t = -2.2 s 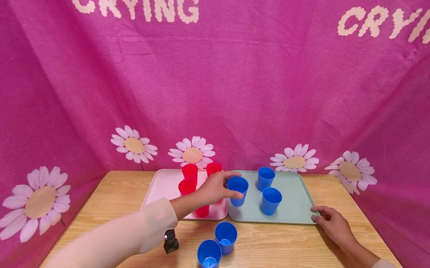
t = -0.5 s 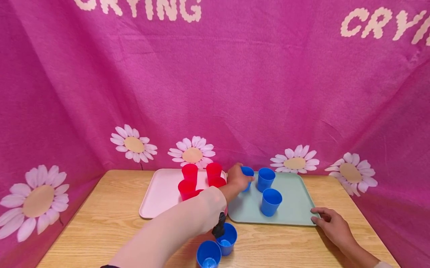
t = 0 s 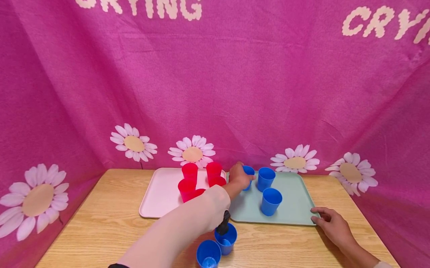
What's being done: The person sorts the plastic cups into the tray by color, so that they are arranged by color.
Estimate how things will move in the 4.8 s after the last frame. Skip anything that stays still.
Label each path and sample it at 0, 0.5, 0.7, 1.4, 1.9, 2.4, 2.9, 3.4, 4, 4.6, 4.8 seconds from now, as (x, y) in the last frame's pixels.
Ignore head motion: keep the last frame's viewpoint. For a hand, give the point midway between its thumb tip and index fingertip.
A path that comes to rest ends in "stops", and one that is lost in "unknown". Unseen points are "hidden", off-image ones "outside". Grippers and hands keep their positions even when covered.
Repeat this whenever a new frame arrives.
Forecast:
left hand: (250, 170) (250, 169) (250, 167) (251, 163) (248, 171) (241, 184) (228, 210) (218, 234) (216, 244) stops

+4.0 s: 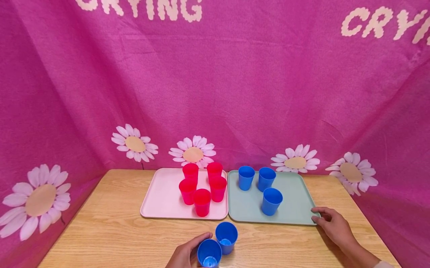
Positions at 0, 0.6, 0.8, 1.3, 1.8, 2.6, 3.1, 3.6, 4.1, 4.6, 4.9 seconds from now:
blue plastic cup: (210, 254) (208, 253) (208, 251) (204, 242) (204, 222) (226, 198) (244, 191) (248, 191) (251, 189) stops
left hand: (217, 244) (217, 243) (216, 242) (213, 231) (213, 211) (233, 188) (249, 181) (251, 181) (254, 180) stops

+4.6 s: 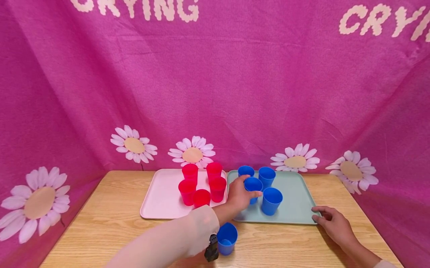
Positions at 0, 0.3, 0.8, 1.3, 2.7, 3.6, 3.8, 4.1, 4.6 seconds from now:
blue plastic cup: (227, 238) (227, 238) (227, 238) (227, 238) (227, 237) (226, 239) (227, 237) (231, 225) (242, 210)
left hand: (256, 180) (256, 181) (256, 181) (252, 179) (234, 224) (230, 230) (231, 227) (236, 215) (245, 200)

